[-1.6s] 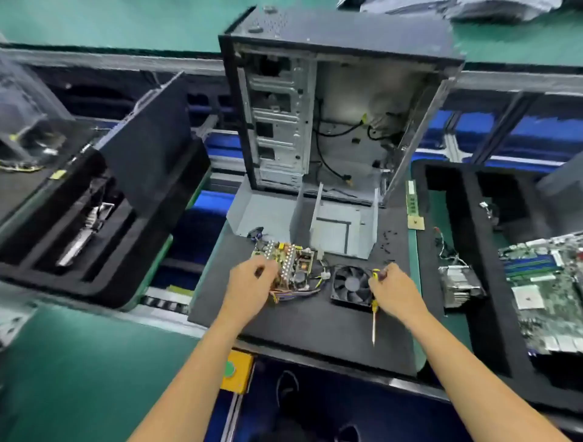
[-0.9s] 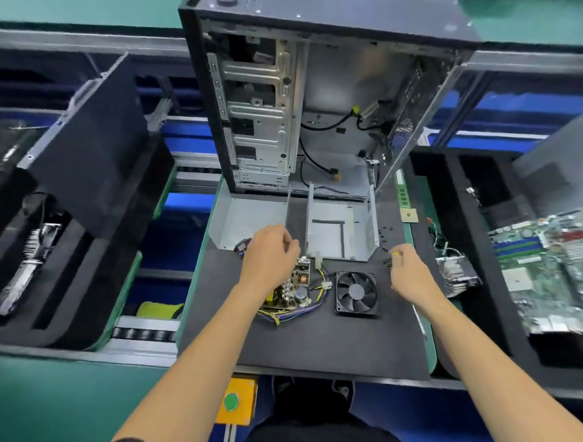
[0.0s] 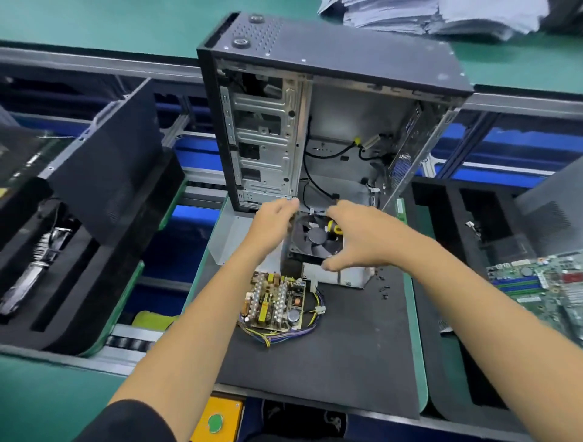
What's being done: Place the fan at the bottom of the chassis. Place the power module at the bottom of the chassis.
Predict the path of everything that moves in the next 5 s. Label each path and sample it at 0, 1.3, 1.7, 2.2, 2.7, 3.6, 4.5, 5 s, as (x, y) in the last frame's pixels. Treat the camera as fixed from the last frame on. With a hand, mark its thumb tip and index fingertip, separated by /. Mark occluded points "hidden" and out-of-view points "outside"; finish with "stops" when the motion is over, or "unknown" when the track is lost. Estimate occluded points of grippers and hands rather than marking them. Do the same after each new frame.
black cooling fan: (316, 236) (257, 249) (261, 240) stops
power supply circuit board with wires: (276, 303) (276, 303) (276, 303) (280, 308) (280, 317) (351, 250) (338, 270) (338, 284)
vented metal power supply tray: (342, 273) (342, 273) (342, 273) (342, 273) (341, 263) (345, 288) stops
yellow and black screwdriver: (334, 228) hidden hidden hidden hidden hidden (409, 263) (406, 259)
left hand: (296, 199)/(295, 219) (245, 233)/(246, 231) (282, 244)/(255, 249) (290, 295)/(266, 290) (289, 305)/(269, 300) (353, 245)/(342, 207) (340, 269)/(348, 229) (341, 279)/(345, 251)
right hand: (323, 266)/(334, 231) (256, 241)/(263, 229) (313, 205)/(318, 208) (363, 235)/(368, 223) (377, 252)/(375, 254) (388, 244)/(391, 251) (364, 256)/(378, 263) (371, 262)/(375, 263)

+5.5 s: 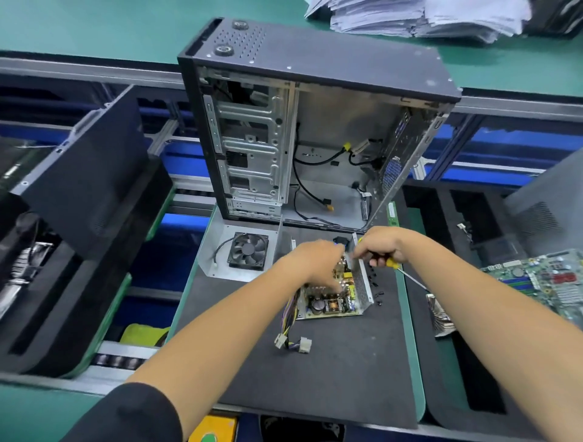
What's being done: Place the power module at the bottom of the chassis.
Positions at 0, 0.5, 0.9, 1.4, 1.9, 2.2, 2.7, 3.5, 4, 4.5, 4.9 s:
power supply circuit board with wires: (328, 292) (328, 285) (331, 285) (330, 287) (337, 312) stops
vented metal power supply tray: (333, 296) (333, 291) (333, 293) (334, 295) (339, 315) stops
yellow and black screwdriver: (393, 263) (390, 267) (385, 259) (385, 263) (384, 274) (382, 277) (382, 277) (387, 280) stops
left hand: (342, 286)/(335, 256) (331, 245)/(319, 237) (326, 269)/(297, 243) (292, 263)/(291, 244) (275, 260)/(289, 262) (270, 276)/(273, 286) (278, 273)/(276, 283) (283, 289)/(286, 299) (279, 279)/(282, 283) (314, 309)/(291, 305) (300, 299)/(301, 302)
right hand: (351, 261)/(361, 256) (357, 255)/(364, 261) (358, 253)/(365, 260) (361, 259)/(364, 267) (370, 276)/(372, 283) (371, 278)/(373, 284) (370, 278)/(372, 283) (370, 280)/(372, 286) (371, 279)/(372, 284) (371, 278)/(372, 286) (372, 280)/(369, 261)

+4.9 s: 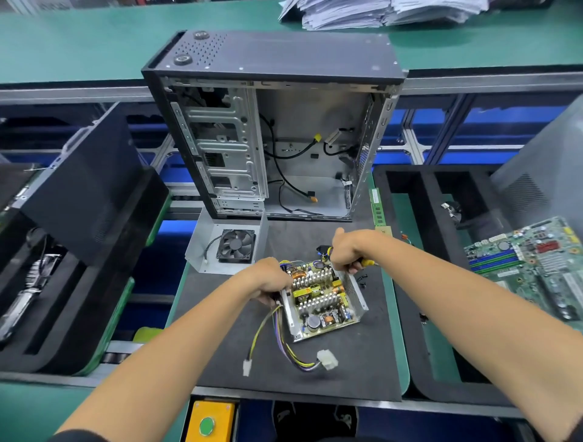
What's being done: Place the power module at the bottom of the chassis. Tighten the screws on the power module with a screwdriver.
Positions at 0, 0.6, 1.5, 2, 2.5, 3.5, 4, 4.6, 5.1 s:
power supply circuit board with wires: (317, 298) (303, 281) (317, 263) (319, 272) (321, 264) (319, 256) (329, 269) (320, 267) (314, 265)
vented metal power supply tray: (322, 303) (310, 292) (319, 281) (319, 285) (321, 284) (330, 283) (319, 285) stops
yellow and black screwdriver: (367, 262) (394, 267) (394, 280) (392, 288) (400, 282) (386, 274) (380, 283) (330, 243) (323, 243)
left hand: (281, 285)/(282, 287) (307, 237)/(295, 234) (319, 222)/(327, 228) (341, 237)/(346, 242) (328, 271)/(337, 278) (323, 275)/(333, 278) (333, 281)/(341, 255) (302, 282)/(300, 243) (295, 283)/(282, 276)
right hand: (350, 262)/(349, 245) (359, 276)/(372, 280) (356, 284)/(367, 287) (361, 289)/(370, 291) (362, 277)/(373, 278) (352, 267)/(353, 268) (353, 270)/(354, 269) (319, 254)/(337, 257) (327, 256)/(329, 260)

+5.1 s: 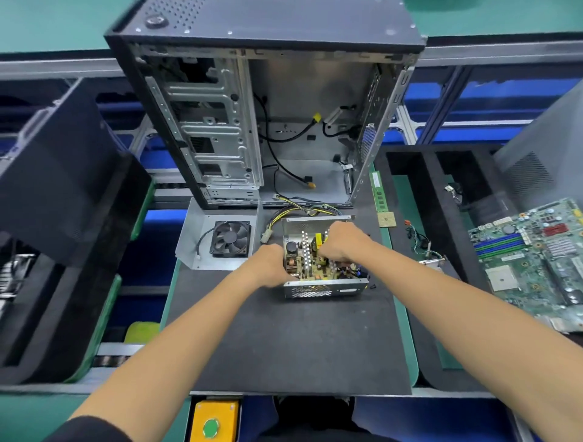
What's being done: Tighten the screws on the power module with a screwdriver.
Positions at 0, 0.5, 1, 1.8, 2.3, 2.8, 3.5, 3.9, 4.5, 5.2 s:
yellow and black screwdriver: (326, 234) (352, 254) (325, 232) (379, 222) (358, 227) (357, 221) (374, 219) (349, 174) (334, 183) (355, 196)
left hand: (298, 278)/(283, 271) (305, 273)/(283, 262) (299, 271)/(281, 262) (355, 219)/(360, 225) (351, 212)/(354, 214) (350, 208)/(355, 210) (333, 208)/(334, 206) (312, 223)/(317, 228) (320, 230)/(319, 230) (312, 219)/(313, 219)
right hand: (331, 248)/(333, 252) (338, 238)/(338, 252) (320, 237)/(334, 245) (382, 228)/(379, 239) (358, 233)/(361, 229) (358, 227)/(357, 226) (331, 199)/(340, 197) (337, 124)/(340, 134) (320, 137)/(325, 147) (348, 134)/(353, 164)

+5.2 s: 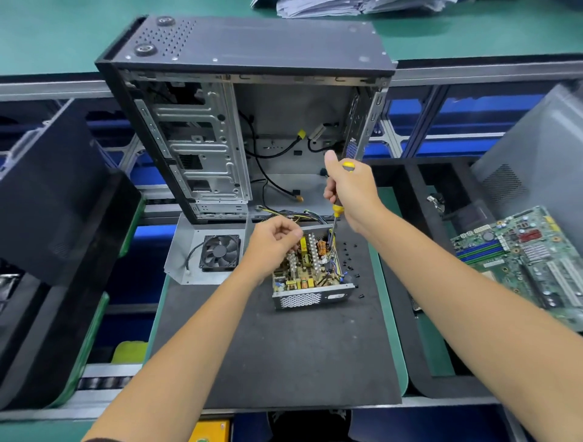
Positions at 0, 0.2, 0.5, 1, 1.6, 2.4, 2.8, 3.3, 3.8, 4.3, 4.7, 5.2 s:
yellow and black screwdriver: (338, 208) (344, 205) (335, 233) (325, 253) (322, 256) (338, 252) (343, 257) (345, 255) (348, 257) (350, 235) (338, 227) (335, 226)
left hand: (299, 231)/(299, 231) (306, 234)/(306, 236) (316, 245)/(316, 248) (312, 245)/(313, 250) (301, 255)/(310, 256) (315, 267)/(316, 270) (315, 268)/(314, 270) (315, 269)/(314, 271) (320, 270)/(321, 270) (330, 276)/(330, 268) (313, 263)/(317, 260) (314, 265)/(316, 258)
right hand: (330, 150)/(335, 178) (338, 148)/(339, 177) (324, 200)/(344, 212) (314, 235)/(323, 242) (311, 256)/(318, 260) (329, 235)/(337, 245) (342, 237)/(345, 248) (343, 236)/(345, 247) (347, 232)/(350, 244) (356, 208)/(357, 220) (341, 200)/(344, 212) (338, 198)/(341, 210)

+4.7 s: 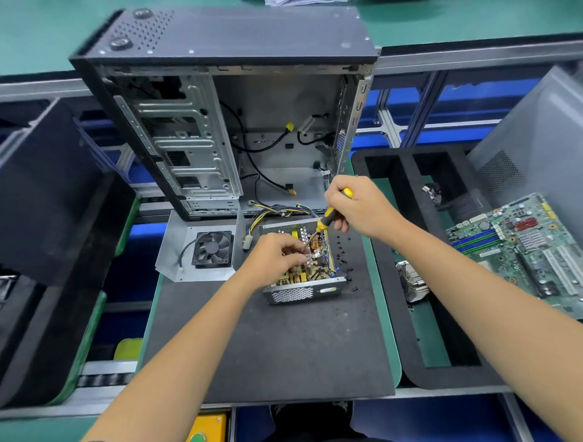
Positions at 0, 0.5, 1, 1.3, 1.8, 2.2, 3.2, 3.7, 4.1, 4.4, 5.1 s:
yellow and black screwdriver: (326, 221) (323, 219) (317, 222) (315, 226) (316, 234) (320, 237) (337, 240) (342, 237) (340, 239) (337, 241) (333, 245)
left hand: (304, 257)/(308, 254) (304, 259)/(306, 252) (304, 259)/(302, 252) (307, 262)/(304, 261) (308, 266)/(298, 267) (314, 264)/(310, 258) (325, 273)/(330, 252) (332, 276)/(325, 254) (327, 257)/(323, 253) (325, 257)/(318, 256) (320, 256)/(319, 251)
right hand: (329, 192)/(331, 204) (325, 191)/(328, 203) (314, 193)/(319, 206) (311, 200)/(317, 212) (307, 207)/(316, 218) (309, 212)/(323, 217) (322, 235)/(337, 234) (325, 239)/(339, 236) (324, 241)/(337, 239) (322, 246)/(333, 242) (318, 253)/(328, 247)

